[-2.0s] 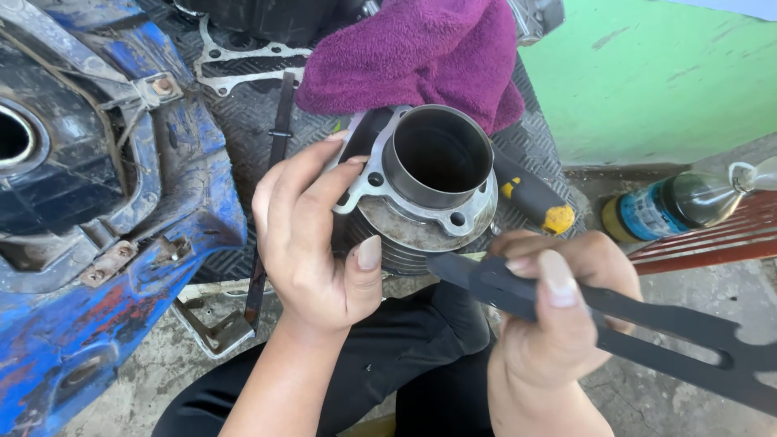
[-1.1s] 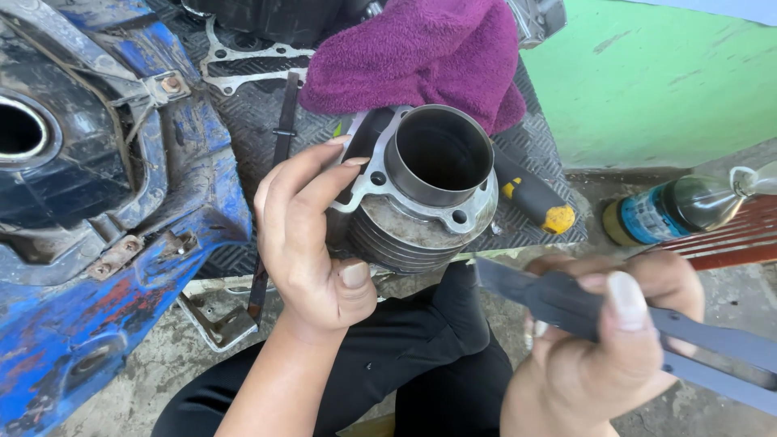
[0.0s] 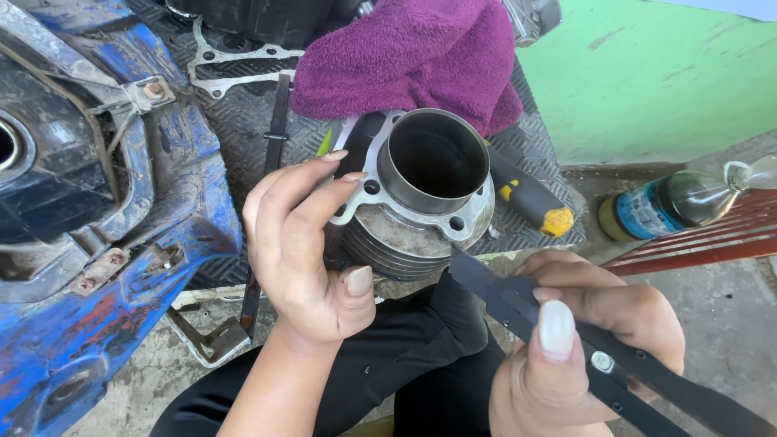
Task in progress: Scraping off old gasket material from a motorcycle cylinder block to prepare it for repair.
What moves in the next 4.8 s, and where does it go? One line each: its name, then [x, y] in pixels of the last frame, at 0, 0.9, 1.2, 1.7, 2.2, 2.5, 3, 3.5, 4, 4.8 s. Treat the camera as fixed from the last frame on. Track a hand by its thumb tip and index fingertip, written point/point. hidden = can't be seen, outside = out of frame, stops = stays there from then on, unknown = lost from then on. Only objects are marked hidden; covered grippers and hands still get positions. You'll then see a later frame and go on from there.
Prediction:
black utility knife scraper: [609, 364] [640, 345] [599, 348] [595, 349] [611, 323] [620, 329] [607, 334] [612, 326] [615, 328] [591, 338]
right hand: [546, 306]/[565, 309] [567, 297]/[594, 292] [548, 295]/[564, 307] [545, 301]/[566, 312] [534, 269]/[554, 278] [545, 276]/[566, 291] [534, 277]/[551, 288] [543, 272]/[562, 294] [524, 266]/[550, 280] [503, 277]/[536, 290]

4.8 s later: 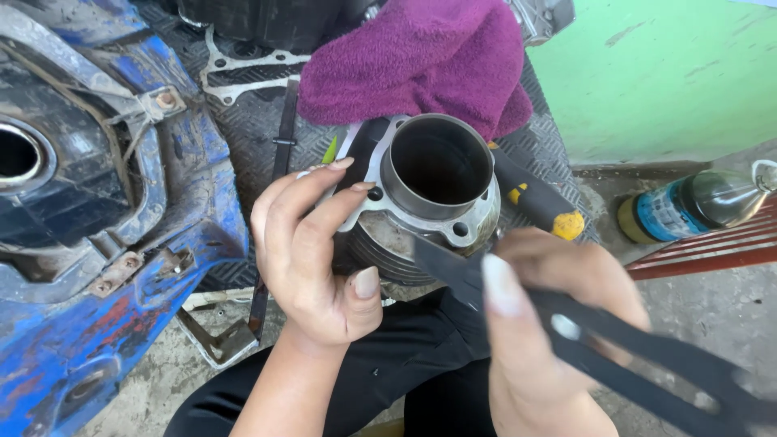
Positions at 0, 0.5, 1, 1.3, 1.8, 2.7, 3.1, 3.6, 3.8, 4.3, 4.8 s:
black utility knife scraper: [591, 340] [617, 352] [601, 331] [597, 353] [591, 343] [577, 342] [562, 326] [575, 314] [576, 318] [544, 293] [558, 317]
left hand: [378, 270]/[366, 189] [379, 268]/[367, 188] [383, 268]/[369, 184] [377, 272]/[366, 187] [376, 272]/[365, 187] [372, 275]/[362, 189] [369, 278]/[359, 189] [350, 296]/[357, 190] [335, 302]/[345, 191] [340, 291]/[343, 194] [343, 281]/[343, 195]
right hand: [502, 278]/[535, 291] [505, 280]/[537, 291] [523, 277]/[548, 292] [502, 297]/[537, 308] [483, 276]/[514, 286] [460, 264]/[491, 280] [451, 258]/[484, 273] [441, 238]/[471, 249] [439, 244]/[474, 257] [433, 250]/[459, 245] [421, 253]/[453, 247]

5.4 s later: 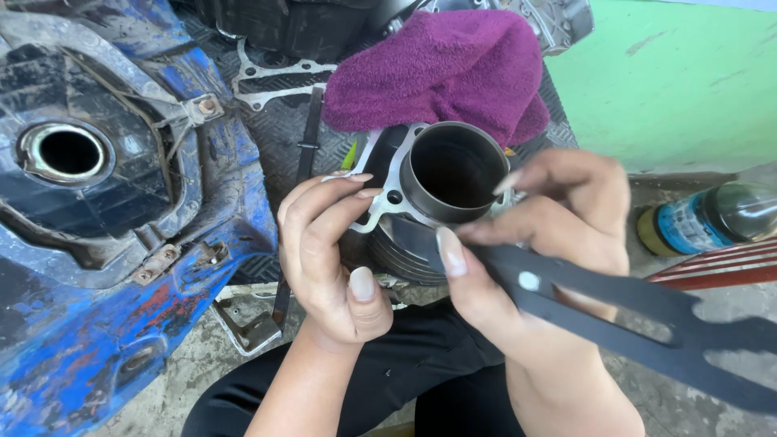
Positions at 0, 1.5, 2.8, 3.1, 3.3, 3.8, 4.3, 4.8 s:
black utility knife scraper: [571, 297] [618, 343] [667, 348] [665, 327] [634, 329] [637, 308] [632, 317] [611, 316]
left hand: [369, 267]/[370, 196] [386, 242]/[381, 200] stops
right hand: [444, 245]/[472, 238] [562, 301]/[592, 304] [557, 287]/[585, 299] [562, 285]/[587, 288] [533, 282]/[560, 287] [545, 274]/[567, 277] [550, 277]/[573, 286] [529, 285]/[547, 284]

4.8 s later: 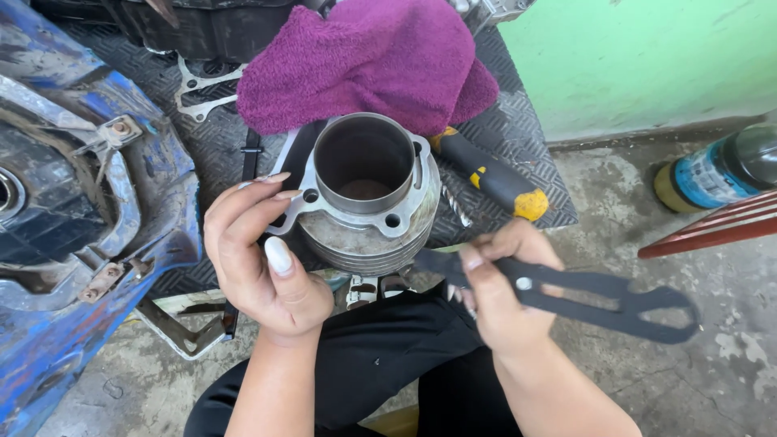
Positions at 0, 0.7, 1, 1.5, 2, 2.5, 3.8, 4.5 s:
black utility knife scraper: [549, 290] [534, 287] [527, 313] [508, 312] [451, 344] [424, 354] [467, 341] [568, 283]
left hand: [281, 242]/[289, 201] [283, 243]/[289, 203] [284, 244]/[288, 202] [282, 245]/[287, 204] [234, 279]/[278, 208] [185, 299]/[253, 213] [174, 292]/[246, 221] [268, 269]/[287, 218]
right hand: [467, 267]/[484, 264] [465, 266]/[483, 267] [453, 279]/[473, 281] [439, 283]/[458, 286] [380, 290]/[407, 295] [356, 301]/[386, 304] [399, 298]/[425, 301] [491, 251]/[514, 257]

